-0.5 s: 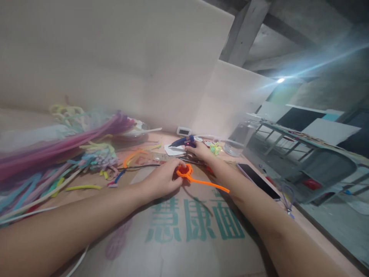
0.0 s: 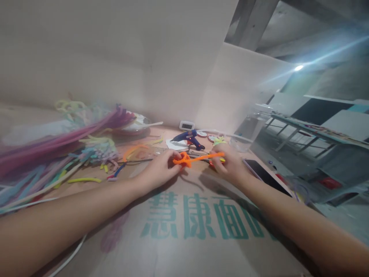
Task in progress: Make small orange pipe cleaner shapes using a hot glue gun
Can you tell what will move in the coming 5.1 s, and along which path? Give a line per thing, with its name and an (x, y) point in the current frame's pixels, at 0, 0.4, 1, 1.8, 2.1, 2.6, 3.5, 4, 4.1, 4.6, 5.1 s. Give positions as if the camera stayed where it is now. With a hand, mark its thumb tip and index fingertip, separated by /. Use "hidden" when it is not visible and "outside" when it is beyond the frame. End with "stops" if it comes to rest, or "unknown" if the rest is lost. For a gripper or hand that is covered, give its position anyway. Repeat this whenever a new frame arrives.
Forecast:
orange pipe cleaner shape: (185, 160) (185, 161) (184, 163) (186, 168) (185, 168) (185, 170) (187, 166) (187, 167) (187, 167) (182, 167) (182, 167)
left hand: (182, 165)/(180, 161) (182, 166)/(179, 162) (180, 169)/(181, 162) (179, 173)/(185, 171) (189, 178)/(188, 167) (188, 179)/(185, 173) (184, 165)/(181, 165) (185, 168)/(182, 166) (184, 167)/(182, 167) (178, 157)/(175, 164) (181, 157)/(176, 161)
right hand: (210, 151)/(210, 159) (193, 182)/(190, 172) (199, 170)/(200, 171) (199, 170)/(195, 170) (196, 172)/(193, 173) (195, 173)/(192, 174) (200, 167)/(199, 170) (194, 176)/(191, 177) (194, 176)/(191, 176) (196, 171)/(196, 172) (197, 169)/(196, 171)

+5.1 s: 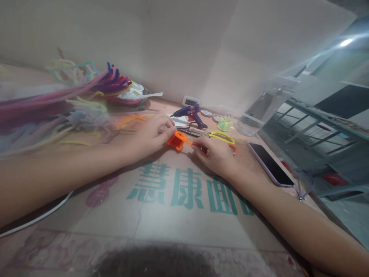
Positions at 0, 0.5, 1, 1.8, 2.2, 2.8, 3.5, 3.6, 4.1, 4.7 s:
left hand: (177, 130)/(172, 134) (181, 152)/(182, 129) (178, 149)/(183, 128) (177, 152)/(187, 131) (174, 154)/(188, 133) (178, 150)/(185, 130) (176, 152)/(189, 137) (176, 152)/(187, 138) (176, 150)/(180, 148) (176, 153)/(179, 152)
right hand: (194, 145)/(193, 147) (191, 149)/(188, 150) (194, 146)/(192, 146) (193, 147)/(186, 142) (192, 147)/(186, 142) (193, 148)/(187, 145) (191, 149)/(182, 144) (191, 149)/(182, 144) (191, 148)/(184, 148) (191, 150)/(184, 149)

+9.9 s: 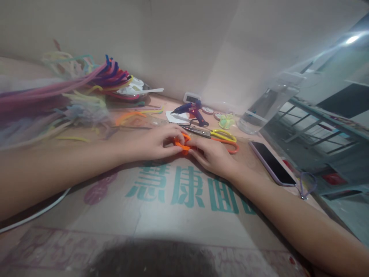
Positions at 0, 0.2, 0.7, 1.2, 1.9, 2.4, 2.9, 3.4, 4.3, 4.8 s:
left hand: (183, 149)/(182, 150) (183, 150)/(182, 150) (183, 149)/(182, 151) (183, 150)/(182, 151) (184, 148)/(180, 150) (185, 149)/(188, 138) (182, 148)/(186, 141) (184, 150)/(183, 149) (182, 147)/(182, 151) (182, 149)/(181, 153)
right hand: (189, 150)/(184, 147) (189, 150)/(184, 148) (189, 150)/(184, 149) (189, 150)/(183, 148) (189, 150)/(184, 148) (193, 145)/(186, 140) (192, 147)/(184, 142) (189, 148)/(186, 148) stops

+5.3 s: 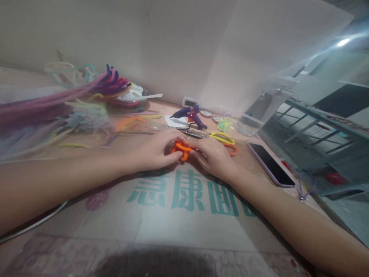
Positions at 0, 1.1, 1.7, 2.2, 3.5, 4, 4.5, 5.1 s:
left hand: (181, 153)/(186, 147) (178, 137)/(177, 141) (172, 137)/(176, 139) (183, 149)/(181, 150) (184, 151)/(182, 150) (181, 149)/(178, 152) (186, 153)/(182, 153) (185, 152)/(179, 153)

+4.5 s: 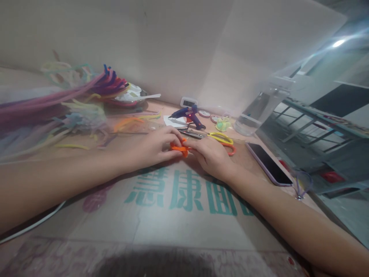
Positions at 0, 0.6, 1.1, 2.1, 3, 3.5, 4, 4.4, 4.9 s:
left hand: (184, 153)/(180, 153) (184, 152)/(178, 154) (180, 152)/(179, 154) (178, 145)/(178, 151) (183, 152)/(181, 156) (181, 152)/(178, 156) stops

